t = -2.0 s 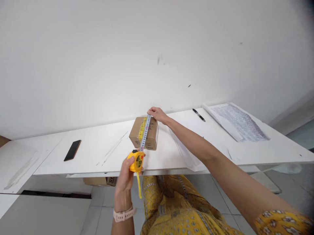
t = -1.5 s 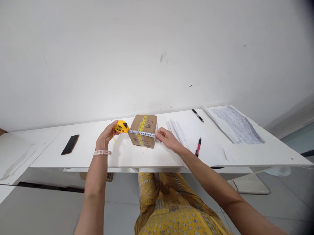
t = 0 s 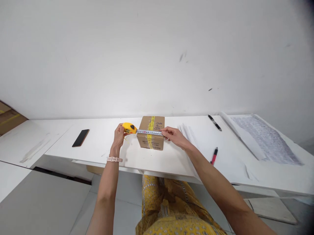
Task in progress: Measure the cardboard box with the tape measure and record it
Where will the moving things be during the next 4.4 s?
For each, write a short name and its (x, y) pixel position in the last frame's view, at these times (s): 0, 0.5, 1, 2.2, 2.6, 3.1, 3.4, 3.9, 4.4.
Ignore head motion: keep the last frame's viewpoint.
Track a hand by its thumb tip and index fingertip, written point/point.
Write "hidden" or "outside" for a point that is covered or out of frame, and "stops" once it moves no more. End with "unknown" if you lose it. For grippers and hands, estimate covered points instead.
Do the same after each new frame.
yellow tape measure: (129, 129) (129, 129) (129, 130) (134, 146) (132, 145) (153, 148) (156, 147) (159, 162) (160, 162)
small cardboard box with yellow tape: (151, 133) (151, 133) (151, 133) (152, 132) (156, 140) (157, 136) (156, 136) (156, 131) (158, 132)
left hand: (123, 125)/(126, 125) (123, 126)/(127, 127) (124, 126)/(127, 128) (134, 144)/(136, 140) (133, 143)/(135, 139) (156, 148)/(157, 140) (158, 144)/(159, 140) (164, 165)/(160, 155) (163, 167)/(160, 154)
right hand: (161, 132)/(159, 133) (161, 133)/(159, 133) (161, 133)/(162, 134) (159, 141)/(162, 125) (161, 127)/(163, 128) (163, 119)/(158, 122) (162, 121)/(152, 120) (160, 117)/(154, 118) (161, 117)/(155, 118)

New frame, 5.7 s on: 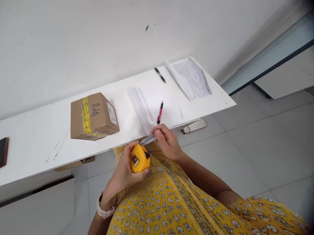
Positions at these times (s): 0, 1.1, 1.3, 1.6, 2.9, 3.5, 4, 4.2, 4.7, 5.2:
yellow tape measure: (139, 159) (84, 110) stops
red and black pen: (160, 113) (176, 105) (176, 112) (167, 112) (162, 113) stops
left hand: (146, 170)/(138, 142) (165, 133)/(164, 128) (156, 135)/(159, 131) (155, 133)/(157, 130) stops
right hand: (154, 130)/(150, 134) (170, 106)/(167, 100) (167, 110)/(164, 114) (155, 112)/(156, 118) (153, 115)/(159, 117) stops

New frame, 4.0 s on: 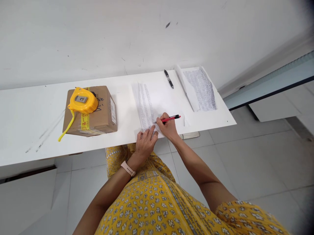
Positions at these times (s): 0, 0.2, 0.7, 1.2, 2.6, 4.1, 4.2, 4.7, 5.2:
yellow tape measure: (83, 101) (83, 101) (83, 101) (83, 101) (107, 147) (93, 158) (93, 158) (31, 164) (30, 120)
red and black pen: (168, 119) (169, 119) (168, 119) (169, 118) (155, 131) stops
left hand: (154, 138)/(157, 133) (155, 138)/(157, 133) (155, 138)/(157, 133) (155, 138)/(157, 133) (97, 181)/(98, 134) (67, 173)/(90, 157) (68, 173)/(90, 157) outside/(36, 152) (6, 109)/(38, 112)
right hand: (158, 119)/(163, 123) (158, 118)/(163, 123) (158, 118)/(163, 123) (159, 118)/(164, 123) (122, 124)/(107, 132) (79, 94)/(85, 97) (79, 94)/(86, 97) (92, 96)/(103, 99) (97, 129)/(109, 130)

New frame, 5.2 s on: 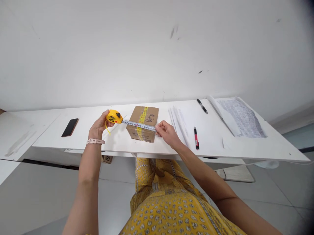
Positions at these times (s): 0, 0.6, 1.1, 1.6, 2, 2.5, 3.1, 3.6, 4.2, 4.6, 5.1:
yellow tape measure: (114, 117) (120, 121) (119, 132) (124, 158) (119, 147) (138, 126) (141, 125) (142, 135) (142, 136) (141, 137) (143, 161)
small cardboard box with yellow tape: (143, 124) (143, 124) (143, 124) (143, 123) (142, 121) (143, 114) (143, 113) (144, 112) (143, 112) (143, 113) (142, 115)
left hand: (111, 110)/(118, 114) (115, 114)/(124, 117) (118, 136)/(127, 123) (119, 160)/(128, 148) (113, 145)/(122, 138) (136, 120)/(141, 120) (140, 118)/(144, 120) (144, 135)/(144, 128) (144, 136)/(144, 128) (141, 137)/(142, 130) (143, 166)/(144, 148)
right hand: (154, 125)/(158, 130) (150, 127)/(152, 128) (154, 127)/(158, 131) (149, 134)/(147, 123) (144, 127)/(143, 116) (149, 106)/(146, 100) (148, 103)/(141, 98) (149, 101)/(142, 98) (150, 102)/(142, 99) (150, 104)/(144, 94) (165, 124)/(160, 114)

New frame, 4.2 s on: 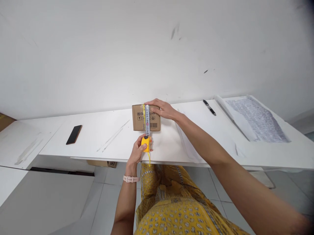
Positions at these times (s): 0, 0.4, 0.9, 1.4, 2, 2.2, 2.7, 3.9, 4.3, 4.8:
yellow tape measure: (146, 144) (144, 145) (148, 174) (185, 167) (200, 122) (191, 126) stops
red and black pen: (205, 143) (205, 143) (205, 143) (205, 143) (207, 140) (211, 142) (224, 142) (221, 144) stops
left hand: (147, 144)/(147, 135) (144, 146)/(145, 138) (148, 181)/(148, 158) (190, 178)/(176, 142) (201, 128)/(204, 119) (192, 134)/(195, 124) (198, 153)/(201, 146) (203, 160)/(203, 152) stops
right hand: (152, 108)/(144, 105) (152, 110)/(146, 100) (169, 133)/(164, 121) (195, 157)/(188, 150) (206, 136)/(208, 131) (213, 136)/(207, 132) (220, 137)/(222, 136) (203, 140)/(207, 143) stops

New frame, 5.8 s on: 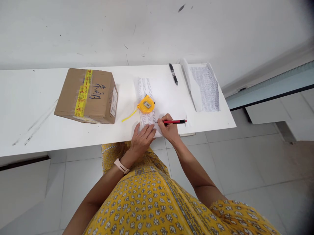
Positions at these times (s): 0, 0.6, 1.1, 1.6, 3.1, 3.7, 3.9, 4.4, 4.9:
yellow tape measure: (147, 104) (147, 104) (147, 104) (147, 104) (137, 112) (92, 161) (89, 172) (86, 176) (70, 144)
left hand: (154, 137)/(157, 131) (154, 137)/(157, 131) (154, 137)/(157, 131) (154, 136)/(157, 131) (138, 145)/(131, 130) (97, 169)/(91, 145) (91, 180)/(93, 151) (100, 176)/(98, 162) (45, 151)/(74, 142)
right hand: (158, 119)/(162, 124) (158, 119)/(163, 124) (159, 119)/(163, 124) (160, 119)/(163, 124) (132, 119)/(136, 101) (100, 157)/(90, 144) (88, 157)/(95, 151) (70, 133)/(88, 134) (76, 64)/(90, 72)

